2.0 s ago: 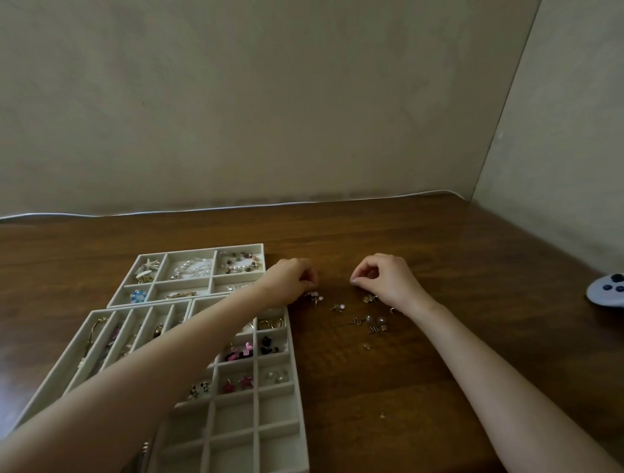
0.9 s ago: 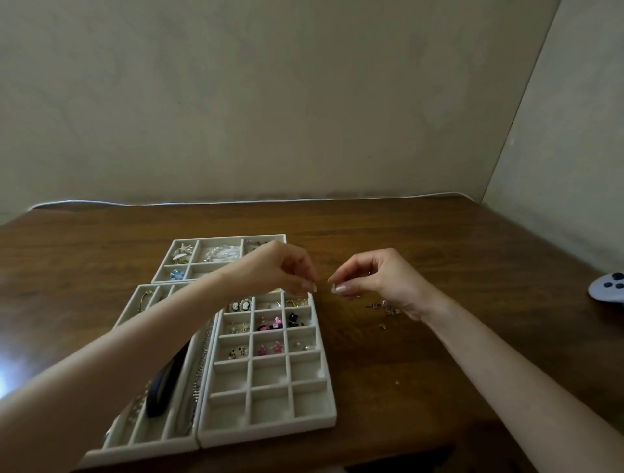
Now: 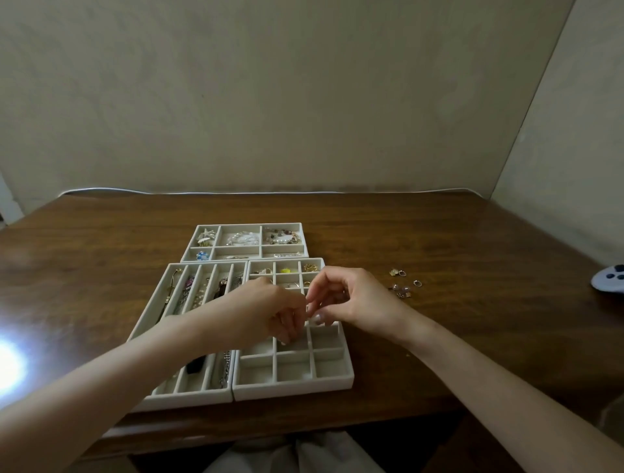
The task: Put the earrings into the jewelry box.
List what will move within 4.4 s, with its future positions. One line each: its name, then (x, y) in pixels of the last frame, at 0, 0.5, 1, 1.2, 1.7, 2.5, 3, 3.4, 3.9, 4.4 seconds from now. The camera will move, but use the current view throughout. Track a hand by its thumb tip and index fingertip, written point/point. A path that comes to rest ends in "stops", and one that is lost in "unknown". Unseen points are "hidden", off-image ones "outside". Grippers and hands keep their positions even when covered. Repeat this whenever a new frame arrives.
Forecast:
small gold stud earring: (312, 321) (318, 317) (306, 324) (293, 344) stops
silver crystal drop earring: (350, 270) (350, 270) (350, 270) (350, 270) (350, 270) (350, 270) (350, 273) (350, 275) (335, 278) (321, 333)
silver crystal drop earring: (370, 277) (370, 277) (370, 277) (370, 277) (370, 277) (370, 277) (369, 281) (369, 283) (361, 281) (347, 295)
left hand: (288, 329)/(301, 327) (298, 332)/(313, 323) (288, 300)/(288, 288) (281, 280)/(277, 274) (281, 276)/(276, 273) (344, 266)/(345, 259) (354, 267)/(353, 261) (350, 268)/(353, 263) (335, 275)/(341, 269) (327, 326)/(330, 322)
right hand: (317, 315)/(308, 300) (323, 312)/(316, 297) (307, 326)/(301, 299) (293, 339)/(286, 312) (293, 326)/(280, 315) (400, 276)/(396, 267) (366, 280)/(356, 274) (367, 280)/(367, 278) (357, 273)/(353, 270) (343, 290)/(340, 285)

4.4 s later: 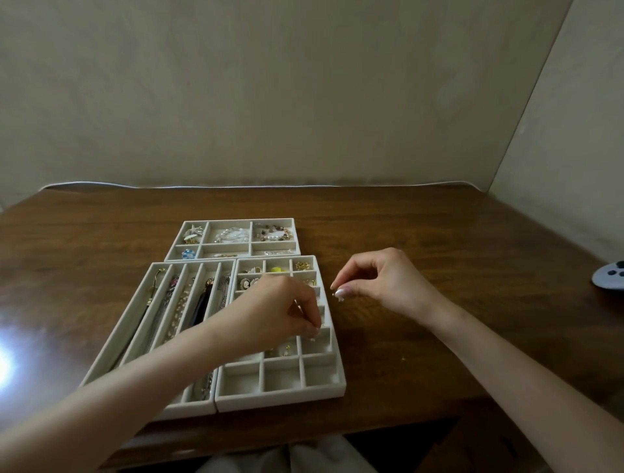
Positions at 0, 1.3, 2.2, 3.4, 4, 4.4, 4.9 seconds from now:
silver crystal drop earring: (339, 296) (319, 347) stops
dark metal earring: (381, 288) (381, 288) (381, 288) (384, 286) (364, 267) (315, 291) (247, 333)
dark metal earring: (399, 292) (399, 292) (399, 292) (396, 294) (392, 275) (354, 283) (301, 302)
left hand: (318, 329)/(321, 326) (305, 281)/(298, 283) (351, 288)/(346, 284) (381, 288)/(377, 280) (362, 272)/(363, 257) (312, 288)/(317, 284) (253, 329)/(258, 322)
right hand: (335, 291)/(332, 285) (309, 344)/(307, 335) (390, 283)/(391, 282) (394, 297)/(394, 285) (390, 268)/(381, 264) (353, 275)/(346, 274) (303, 297)/(290, 284)

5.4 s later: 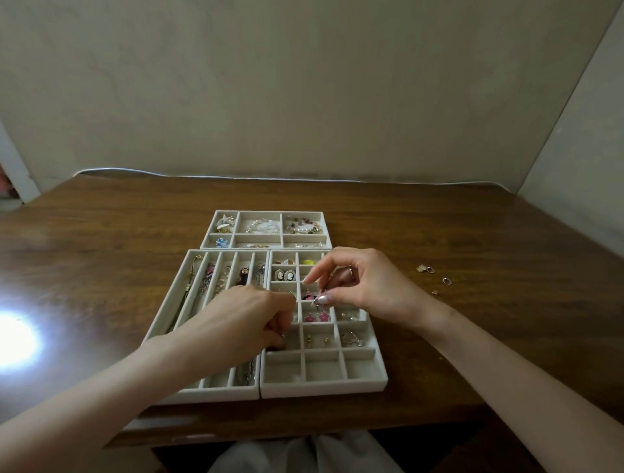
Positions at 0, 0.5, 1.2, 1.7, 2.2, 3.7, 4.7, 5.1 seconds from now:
dark metal earring: (319, 302) (308, 317) (288, 341) stops
tiny gold earring: (423, 306) (423, 306) (423, 306) (423, 306) hidden (400, 285) (369, 340) (353, 368)
tiny gold earring: (435, 293) (435, 293) (435, 293) (435, 293) hidden (435, 280) (390, 321) (389, 331)
left hand: (288, 332)/(294, 328) (283, 293)/(280, 284) (259, 281)/(255, 278) (269, 286)/(266, 283) (342, 294)/(343, 291) (407, 281)/(403, 275) (374, 357)/(378, 361) (372, 339)/(372, 332)
right hand: (321, 300)/(307, 281) (308, 311)/(295, 292) (284, 335)/(260, 311) (295, 318)/(276, 300) (369, 287)/(360, 275) (433, 278)/(432, 275) (385, 313)/(382, 306) (388, 324)/(381, 318)

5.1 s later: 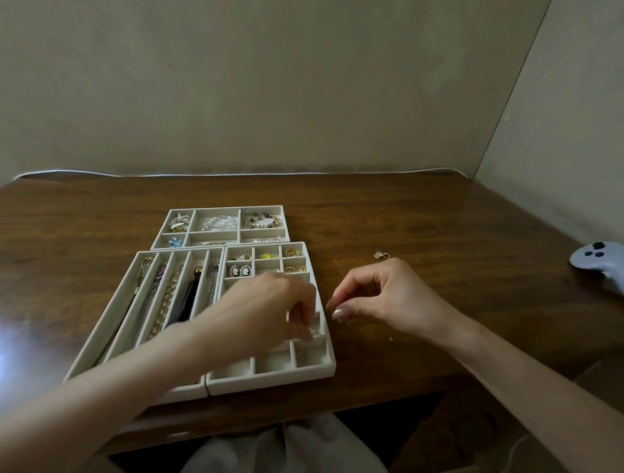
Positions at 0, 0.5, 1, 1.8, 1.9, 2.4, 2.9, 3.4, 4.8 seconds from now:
tiny gold earring: (335, 318) (315, 360) stops
small silver hoop earring: (386, 256) (386, 256) (386, 256) (386, 256) (385, 256) (389, 263) (393, 266) hidden (267, 365)
small silver hoop earring: (402, 266) (402, 266) (402, 266) (402, 266) (402, 266) (402, 266) (403, 269) (396, 278) (281, 363)
left hand: (320, 328)/(321, 320) (302, 287)/(293, 289) (325, 278)/(321, 272) (382, 257)/(381, 248) (378, 257)/(378, 250) (388, 254)/(385, 244) (396, 261)/(390, 255) (367, 261)/(361, 248) (257, 293)/(248, 290)
right hand: (335, 312)/(328, 307) (303, 343)/(298, 338) (348, 286)/(346, 278) (390, 254)/(385, 246) (384, 257)/(381, 248) (400, 254)/(398, 244) (398, 270)/(398, 260) (392, 278)/(394, 271) (269, 354)/(271, 346)

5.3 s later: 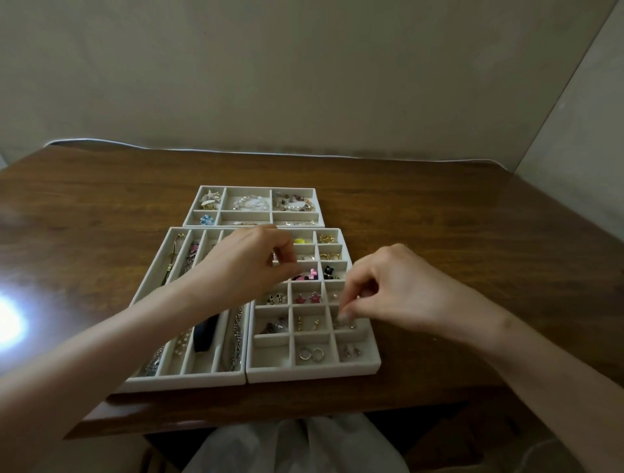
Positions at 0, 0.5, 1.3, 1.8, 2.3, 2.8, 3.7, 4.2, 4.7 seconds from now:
pale yellow stud earring: hidden hidden hidden (403, 236) (353, 280) (272, 351) hidden hidden hidden
pale yellow stud earring: hidden hidden (412, 245) (411, 245) (362, 265) (300, 323) (283, 350) (275, 356) (269, 358)
left hand: (304, 265)/(295, 266) (364, 259)/(356, 255) (413, 248)/(409, 231) (402, 239)/(404, 224) (332, 258)/(337, 260) (276, 351)/(280, 353) (259, 293)/(255, 290) (256, 299)/(251, 297) (258, 298)/(251, 294)
right hand: (333, 316)/(334, 314) (402, 253)/(400, 250) (413, 242)/(414, 241) (416, 243)/(412, 239) (366, 261)/(360, 256) (300, 321)/(292, 312) (271, 349)/(269, 342) (259, 354)/(256, 341) (254, 351)/(255, 348)

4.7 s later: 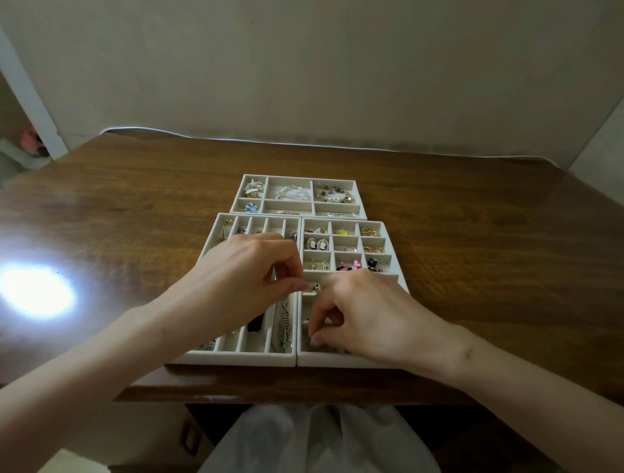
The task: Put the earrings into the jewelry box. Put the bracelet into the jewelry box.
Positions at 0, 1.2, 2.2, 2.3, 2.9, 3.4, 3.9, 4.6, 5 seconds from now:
left hand: (309, 285)/(302, 281) (270, 235)/(267, 235) (309, 185)/(332, 191) (311, 187)/(333, 195) (312, 189)/(336, 192) (316, 190)/(334, 193) (319, 191)/(335, 191) (297, 157)/(315, 162) (272, 185)/(292, 189)
right hand: (303, 336)/(304, 334) (336, 246)/(338, 250) (356, 185)/(336, 196) (357, 187)/(337, 197) (355, 187)/(337, 195) (361, 181)/(347, 193) (362, 186)/(350, 202) (362, 175)/(332, 179) (314, 181)/(287, 182)

